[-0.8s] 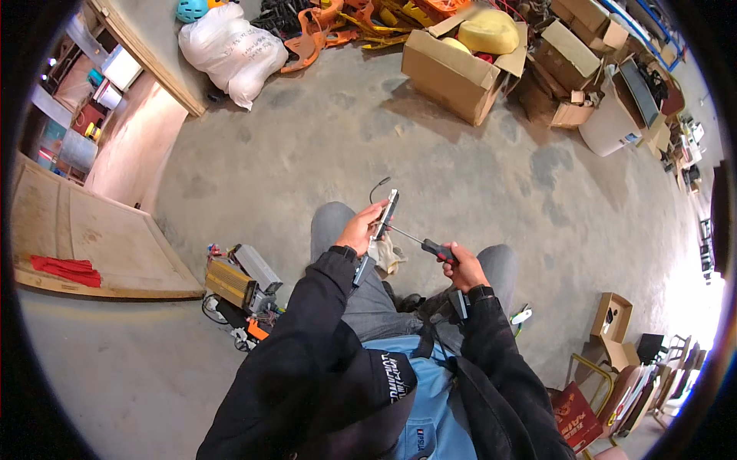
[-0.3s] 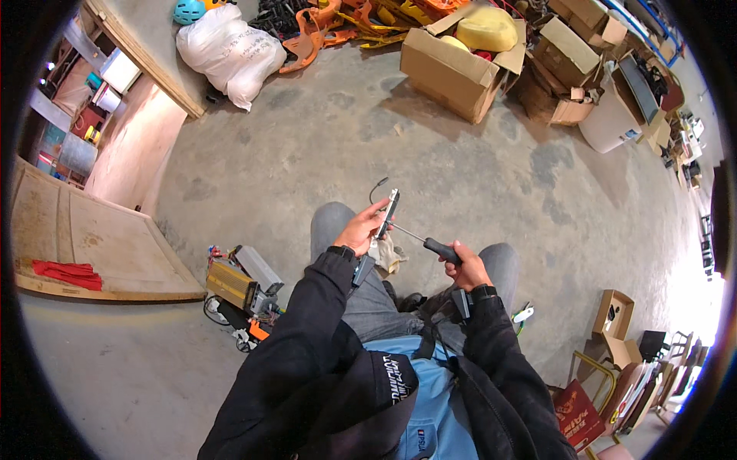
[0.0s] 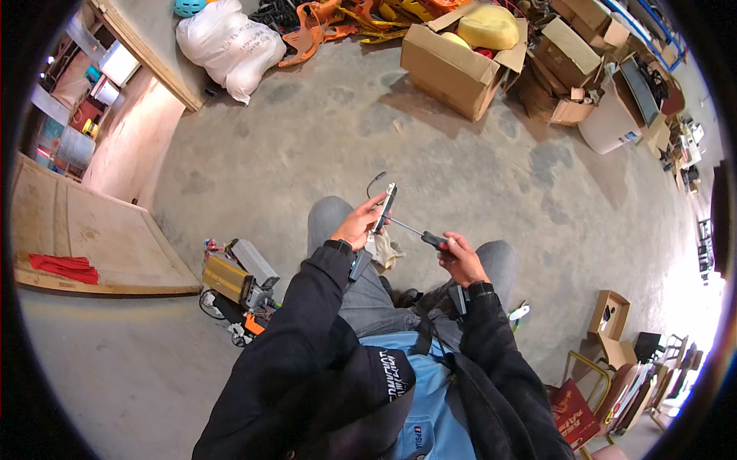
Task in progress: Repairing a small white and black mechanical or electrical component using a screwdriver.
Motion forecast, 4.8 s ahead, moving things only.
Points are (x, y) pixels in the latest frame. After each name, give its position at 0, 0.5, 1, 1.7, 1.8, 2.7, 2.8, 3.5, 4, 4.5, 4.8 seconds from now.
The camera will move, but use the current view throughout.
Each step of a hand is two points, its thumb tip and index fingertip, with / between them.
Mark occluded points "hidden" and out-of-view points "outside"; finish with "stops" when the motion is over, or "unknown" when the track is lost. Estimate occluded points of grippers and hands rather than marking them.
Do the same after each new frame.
right hand: (452, 239)/(448, 233) (458, 236)/(451, 235) (457, 237)/(449, 235) (451, 241)/(440, 247) (453, 241)/(440, 248) (456, 238)/(447, 240) stops

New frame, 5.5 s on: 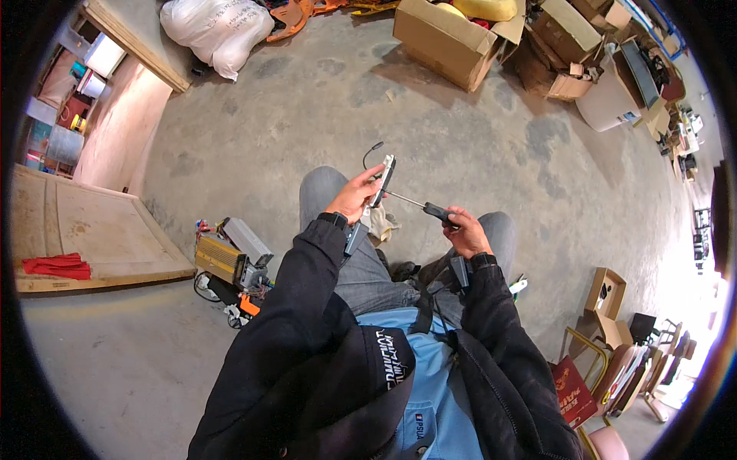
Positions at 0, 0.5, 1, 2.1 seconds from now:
black and red screwdriver: (427, 208) (451, 199) (408, 177) (402, 178)
right hand: (452, 215)/(451, 209) (444, 214)/(443, 207) (392, 198)/(395, 196) (394, 197)/(401, 197)

